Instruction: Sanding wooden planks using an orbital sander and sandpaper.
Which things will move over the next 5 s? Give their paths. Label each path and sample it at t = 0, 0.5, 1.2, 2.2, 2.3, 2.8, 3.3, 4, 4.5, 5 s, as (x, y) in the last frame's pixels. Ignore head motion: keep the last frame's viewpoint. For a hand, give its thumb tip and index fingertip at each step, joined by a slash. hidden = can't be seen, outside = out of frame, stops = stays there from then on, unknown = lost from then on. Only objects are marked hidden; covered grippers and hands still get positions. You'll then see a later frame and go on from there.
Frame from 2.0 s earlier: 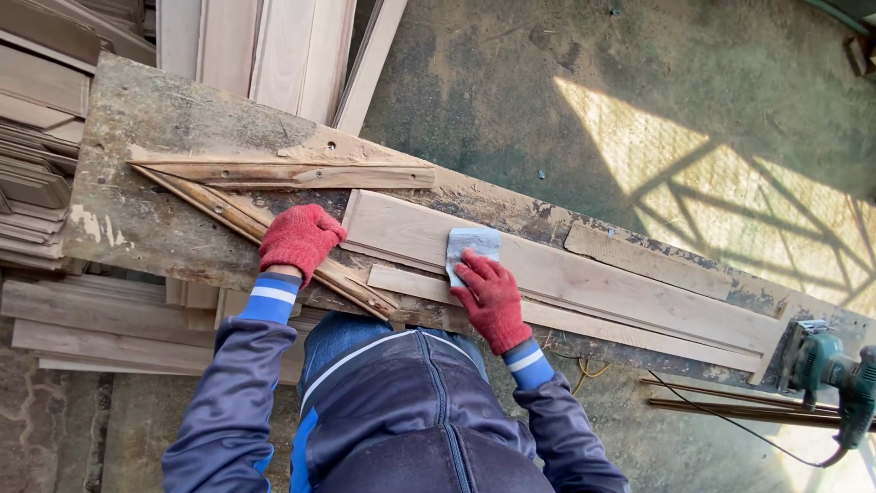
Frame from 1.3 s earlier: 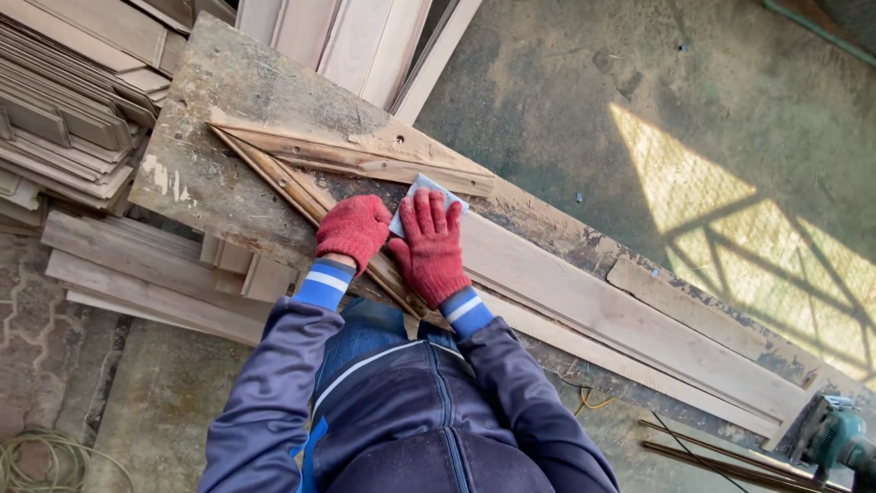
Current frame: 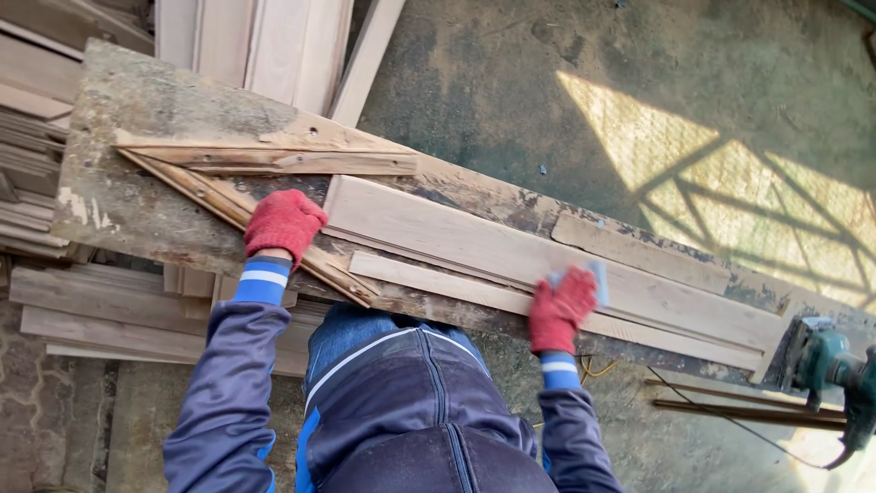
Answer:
long pale grooved wooden plank: (554, 268) (558, 279) (534, 278) (519, 270) (524, 264) (530, 264) (552, 258) (571, 259) stops
folded light blue sandpaper: (582, 283) (476, 245) (447, 273) (357, 231) (352, 226) (430, 251) (517, 268) (593, 288) (545, 281) (600, 291)
left hand: (311, 216)/(321, 216) (311, 212)/(324, 215) (319, 223)/(331, 223) (318, 223)/(330, 223) (319, 223)/(330, 222) (324, 220)/(335, 221) (322, 222)/(328, 223) (525, 235)/(501, 193) (531, 240)/(505, 199) (531, 235)/(508, 196)
right hand: (530, 282)/(564, 263) (445, 289)/(455, 257) (438, 275)/(451, 240) (351, 241)/(365, 237) (347, 237)/(363, 232) (418, 254)/(429, 252) (508, 270)/(516, 267) (586, 289)/(593, 288) (546, 283)/(555, 280) (593, 291)/(604, 291)

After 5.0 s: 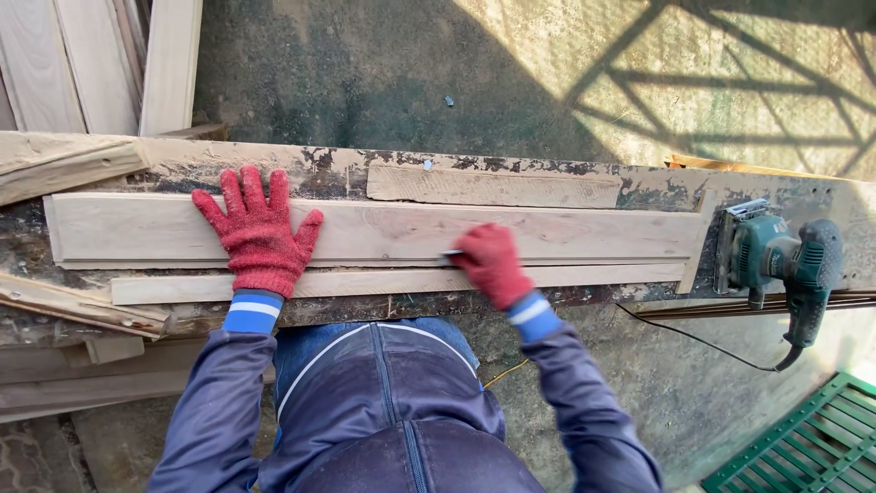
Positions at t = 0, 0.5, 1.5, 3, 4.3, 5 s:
long pale grooved wooden plank: (393, 233) (403, 248) (225, 253) (223, 242) (381, 241) (382, 242)
folded light blue sandpaper: (453, 255) (542, 270) (73, 191) (116, 205) (437, 220) (541, 218)
left hand: (322, 214)/(278, 174) (306, 221)/(265, 179) (148, 290)/(114, 232) (123, 271)/(74, 230) (332, 247)/(292, 204) (331, 247)/(291, 206)
right hand: (445, 256)/(457, 254) (526, 276)/(543, 276) (90, 208)/(73, 196) (123, 218)/(120, 208) (447, 225)/(442, 225) (533, 223)/(534, 218)

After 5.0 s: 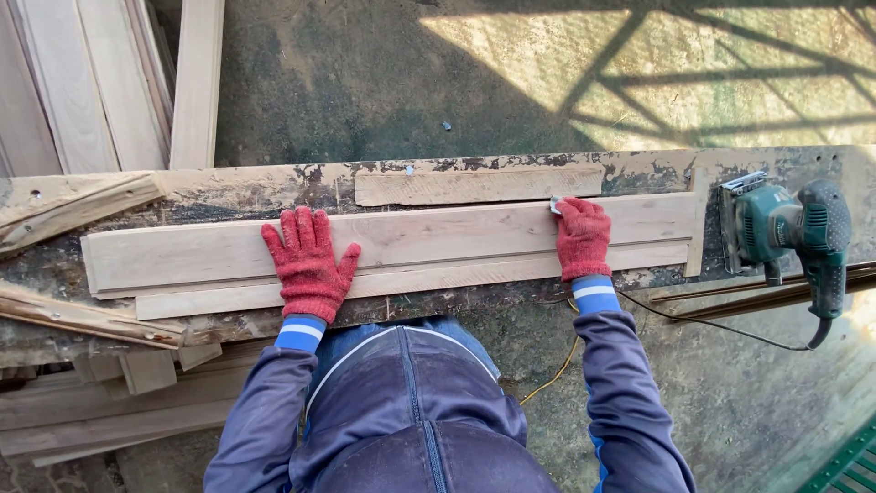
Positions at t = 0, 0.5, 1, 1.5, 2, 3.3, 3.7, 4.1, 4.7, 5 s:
long pale grooved wooden plank: (404, 241) (397, 238) (398, 222) (427, 216) (437, 213) (428, 202) (412, 204) (407, 201) (384, 198) (390, 204)
folded light blue sandpaper: (557, 207) (480, 250) (523, 244) (635, 237) (563, 236) (654, 203) (595, 196) (589, 196) (634, 206) (635, 221)
left hand: (358, 249)/(320, 216) (362, 244)/(324, 211) (442, 201)/(401, 170) (464, 189)/(427, 163) (462, 191)/(428, 163) (457, 185)/(424, 157) (456, 188)/(423, 157) (454, 186)/(422, 155) (432, 230)/(416, 174) (431, 215)/(412, 181)
right hand: (550, 213)/(551, 207) (470, 257)/(477, 248) (514, 248)/(523, 243) (620, 243)/(629, 238) (567, 234)/(575, 233) (646, 210)/(652, 204) (591, 203)/(596, 193) (589, 201)/(594, 194) (640, 195)/(641, 193) (645, 210)/(644, 208)

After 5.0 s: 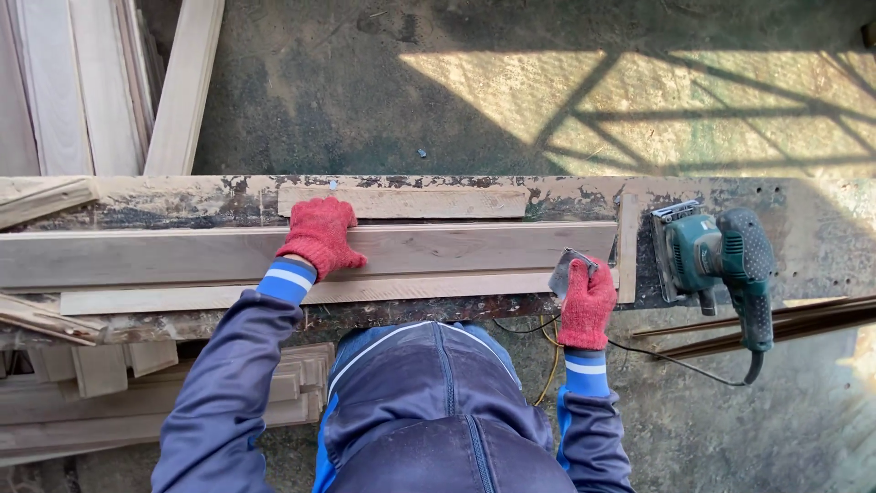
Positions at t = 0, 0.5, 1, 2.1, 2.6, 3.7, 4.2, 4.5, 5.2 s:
long pale grooved wooden plank: (315, 252) (309, 256) (293, 251) (331, 258) (340, 258) (350, 260) (364, 265) stops
folded light blue sandpaper: (567, 271) (427, 258) (369, 248) (495, 245) (587, 246) (569, 253) (616, 264) (613, 255) (628, 249)
left hand: (364, 261)/(349, 226) (363, 260)/(354, 247) (370, 262)/(357, 248) (362, 263)/(355, 245) (364, 266)/(356, 241) (357, 270)/(352, 246) (360, 274)/(354, 249) (361, 272)/(357, 247) (366, 272)/(365, 251)
right hand: (576, 261)/(576, 258) (426, 259)/(432, 253) (373, 254)/(384, 249) (485, 257)/(480, 239) (561, 252)/(579, 235) (554, 257)/(566, 241) (626, 262)/(617, 256) (621, 254)/(613, 251) (634, 250)/(627, 243)

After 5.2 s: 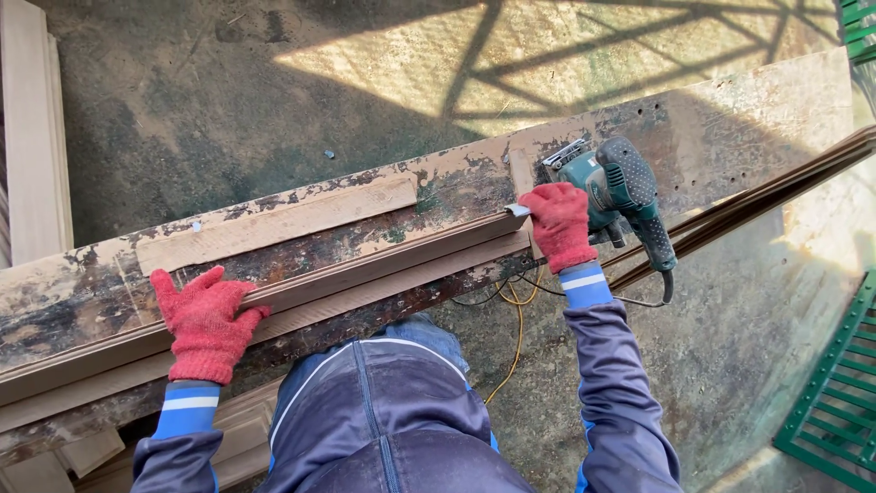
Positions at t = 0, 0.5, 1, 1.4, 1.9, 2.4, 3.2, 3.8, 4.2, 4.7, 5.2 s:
long pale grooved wooden plank: (260, 301) (249, 303) (260, 302) (255, 307) (258, 308) (258, 308) (263, 304) (261, 306) (253, 307) (225, 312) (215, 312)
folded light blue sandpaper: (519, 210) (524, 244) (499, 232) (486, 246) (501, 243) (488, 242) (492, 238) (441, 258) (458, 253) (414, 273) (405, 277)
left hand: (262, 310)/(253, 289) (258, 310)/(245, 289) (264, 309)/(265, 297) (253, 319)/(257, 306) (248, 323)/(260, 305) (249, 323)/(259, 305) (253, 317)/(264, 299) (261, 313)/(265, 302) (257, 312)/(259, 303) (252, 309)/(250, 303) (245, 309)/(245, 305)
right hand: (525, 209)/(515, 204) (531, 237)/(535, 236) (509, 230)/(507, 231) (494, 243)/(491, 241) (508, 238)/(505, 242) (499, 235)/(497, 238) (501, 230)/(502, 233) (449, 246)/(449, 253) (460, 241)/(463, 247) (413, 259)/(422, 263) (408, 263)/(416, 268)

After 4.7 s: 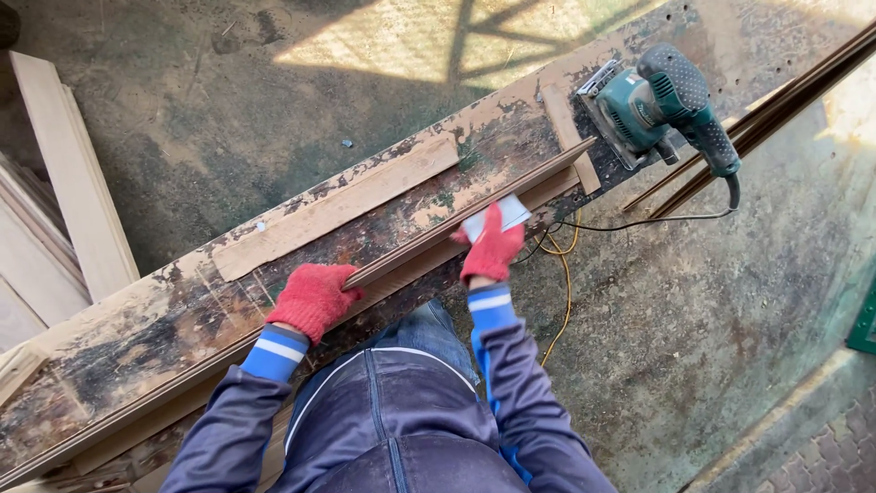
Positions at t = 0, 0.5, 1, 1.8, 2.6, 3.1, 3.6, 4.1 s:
long pale grooved wooden plank: (335, 296) (327, 298) (331, 302) (328, 310) (333, 303) (340, 290) (360, 289) (388, 257)
folded light blue sandpaper: (495, 218) (487, 224) (485, 231) (462, 256) (466, 233) (579, 185) (628, 143) hidden
left hand: (358, 288)/(353, 284) (352, 288)/(349, 287) (356, 293)/(349, 293) (354, 292)/(351, 293) (357, 292)/(357, 291) (368, 280)/(363, 275) (377, 287)/(370, 278) (377, 272)/(383, 249)
right hand: (493, 203)/(500, 207) (488, 208)/(495, 213) (484, 216)/(493, 222) (457, 247)/(467, 247) (457, 227)/(466, 223) (557, 173)/(595, 178) (604, 153)/(640, 131) (628, 143)/(669, 73)

